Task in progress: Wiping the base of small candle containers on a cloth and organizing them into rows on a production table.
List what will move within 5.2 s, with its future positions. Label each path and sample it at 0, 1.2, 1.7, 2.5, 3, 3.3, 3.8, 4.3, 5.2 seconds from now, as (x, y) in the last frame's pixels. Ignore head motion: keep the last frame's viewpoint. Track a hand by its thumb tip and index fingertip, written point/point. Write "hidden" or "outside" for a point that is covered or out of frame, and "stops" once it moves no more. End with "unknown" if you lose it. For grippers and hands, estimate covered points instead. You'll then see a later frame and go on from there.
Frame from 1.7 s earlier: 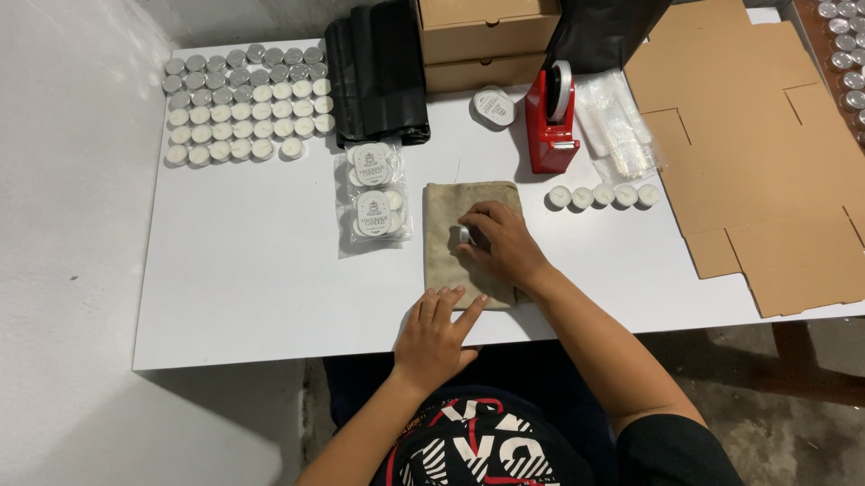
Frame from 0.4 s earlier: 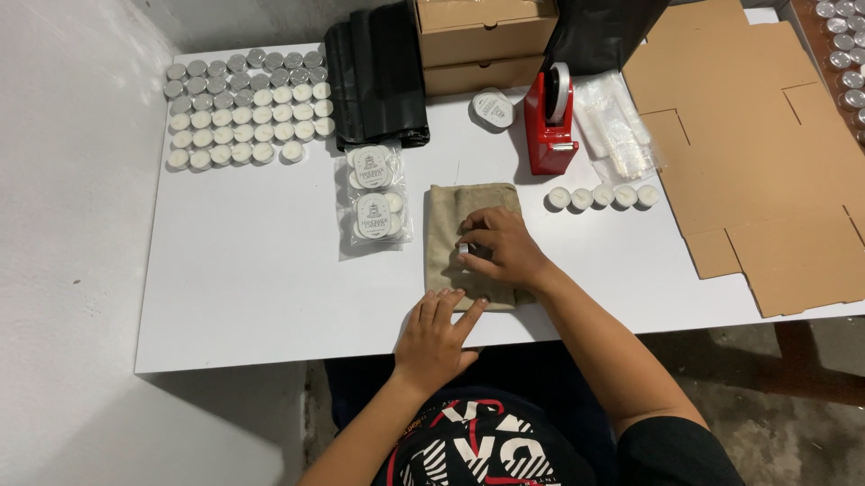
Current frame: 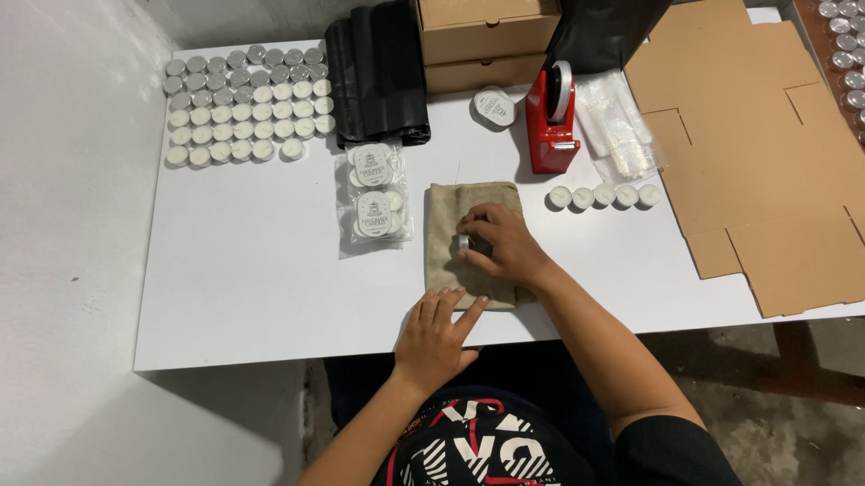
white tealight candle in metal cup: (464, 243) (464, 233) (466, 227) (466, 231) (466, 250) (494, 213) (649, 218) stops
left hand: (475, 351)/(483, 300) (475, 349)/(484, 298) (475, 349)/(484, 298) (475, 349)/(485, 297) (475, 349)/(483, 299) (473, 350)/(483, 299) (473, 349)/(482, 298) (480, 363)/(479, 306) (295, 171)/(293, 159)
right hand: (458, 252)/(462, 233) (463, 238)/(461, 222) (462, 234)/(456, 211) (461, 238)/(462, 220) (461, 261)/(460, 240) (486, 222)/(492, 197) (635, 224)/(668, 214) (578, 234)/(604, 221) (559, 239)/(572, 234)

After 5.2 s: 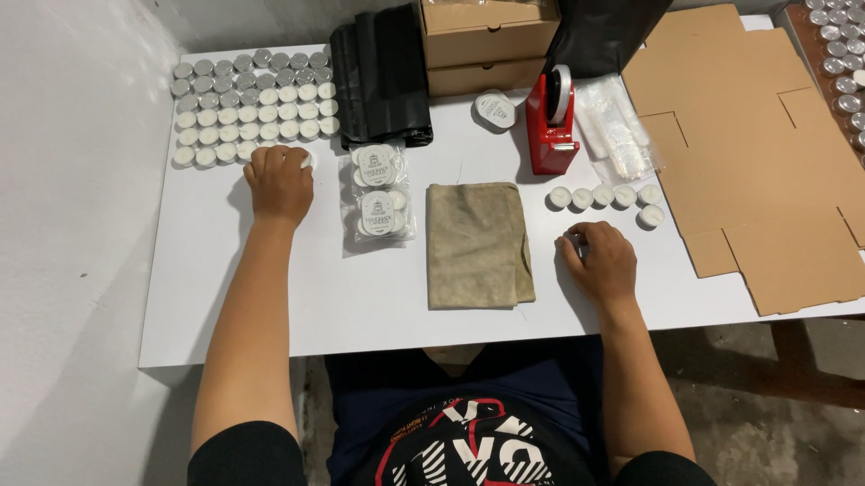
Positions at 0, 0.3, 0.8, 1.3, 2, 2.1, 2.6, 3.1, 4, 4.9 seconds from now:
white tealight candle in metal cup: (303, 158) (370, 208) (468, 271) (467, 271) (466, 259) (466, 253) (473, 232) (485, 200) (465, 236) (460, 246)
left hand: (302, 172)/(301, 160) (379, 211)/(368, 191) (469, 283)/(470, 263) (466, 282)/(470, 263) (476, 289)/(449, 230) (481, 291)/(447, 229) (484, 291)/(444, 228) stops
right hand: (563, 239)/(575, 234) (565, 238)/(576, 234) (511, 202)/(514, 189) (510, 197)/(512, 183) (465, 274)/(462, 249) (465, 265)/(461, 243) (470, 244)/(468, 221) (482, 213)/(483, 193) (465, 250)/(461, 226) (459, 261)/(453, 236)

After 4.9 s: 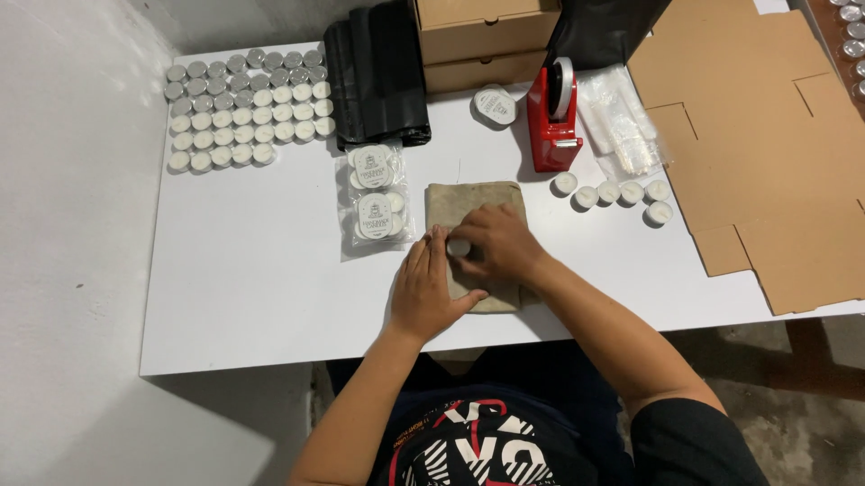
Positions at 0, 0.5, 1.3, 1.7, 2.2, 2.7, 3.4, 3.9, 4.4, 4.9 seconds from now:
white tealight candle in metal cup: (458, 247) (481, 210) (494, 207) (484, 212) (484, 208) (466, 236) (468, 238) (468, 225) (465, 224) (467, 236)
left hand: (485, 299)/(438, 229) (486, 297)/(438, 229) (486, 297)/(439, 230) (486, 297)/(439, 230) (489, 296)/(440, 229) (488, 298)/(455, 244) stops
right hand: (457, 262)/(451, 237) (478, 224)/(478, 200) (492, 225)/(489, 198) (481, 227)/(480, 201) (480, 222)/(479, 198) (463, 249)/(465, 224) (466, 251)/(469, 228) (467, 236)/(463, 211) (465, 228)/(460, 210) (466, 248)/(464, 221)

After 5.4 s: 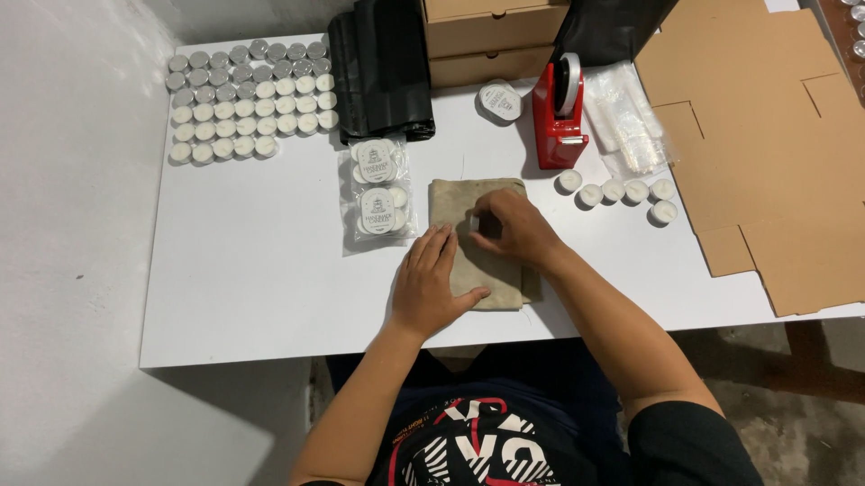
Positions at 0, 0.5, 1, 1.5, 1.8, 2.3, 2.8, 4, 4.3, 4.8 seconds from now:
white tealight candle in metal cup: (476, 223) (478, 217) (479, 210) (484, 200) (466, 241) (465, 241) (463, 234) (469, 248) (474, 224) (474, 223)
left hand: (490, 293)/(454, 237) (489, 293)/(453, 237) (490, 292)/(454, 238) (491, 293)/(454, 237) (489, 295)/(454, 239) (489, 294)/(436, 219) (490, 293)/(439, 219) stops
right hand: (473, 237)/(476, 212) (477, 229)/(478, 208) (477, 222)/(479, 197) (483, 212)/(485, 190) (468, 254)/(464, 231) (466, 254)/(464, 230) (457, 235)/(463, 220) (465, 262)/(467, 240) (471, 216)/(467, 211) (474, 216)/(467, 204)

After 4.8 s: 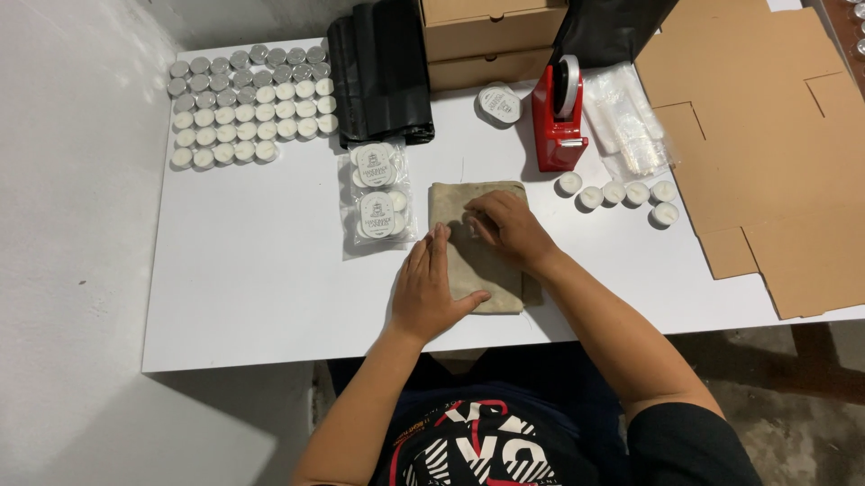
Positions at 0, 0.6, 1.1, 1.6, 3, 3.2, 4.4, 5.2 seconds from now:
white tealight candle in metal cup: (473, 227) (477, 224) (473, 247) (465, 253) (481, 215) (468, 240) (471, 220) (475, 222)
right hand: (473, 219)/(466, 207) (479, 212)/(470, 208) (469, 260)/(466, 237) (463, 268)/(461, 242) (478, 228)/(480, 203) (463, 253)/(462, 231) (470, 231)/(467, 210) (470, 232)/(474, 210)

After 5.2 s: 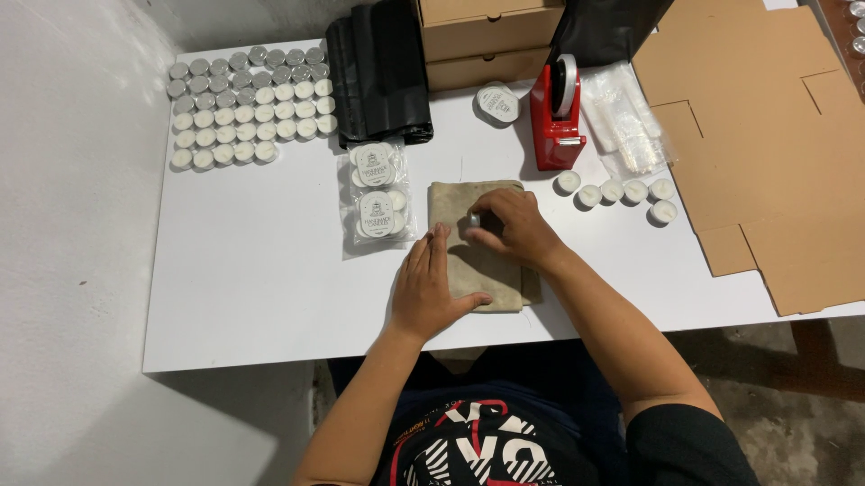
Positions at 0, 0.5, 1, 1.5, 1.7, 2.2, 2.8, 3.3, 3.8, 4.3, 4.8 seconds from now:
white tealight candle in metal cup: (474, 221) (477, 226) (471, 232) (473, 236) (477, 221) (476, 215) (486, 226) (497, 225) (632, 216) stops
left hand: (492, 302)/(441, 227) (493, 302)/(442, 228) (492, 303)/(442, 229) (492, 303)/(442, 229) (493, 303)/(441, 227) (493, 303)/(441, 229) (492, 304)/(440, 228) (490, 303)/(440, 227) (492, 303)/(442, 229) (490, 301)/(450, 233) (285, 172)/(276, 154)
right hand: (469, 232)/(473, 209) (476, 217)/(473, 213) (467, 240)/(471, 223) (467, 246)/(471, 225) (473, 217)/(470, 210) (473, 217)/(471, 203) (490, 238)/(480, 216) (500, 238)/(499, 210) (638, 228)/(640, 220) (540, 264)/(547, 236) (498, 276)/(505, 246)

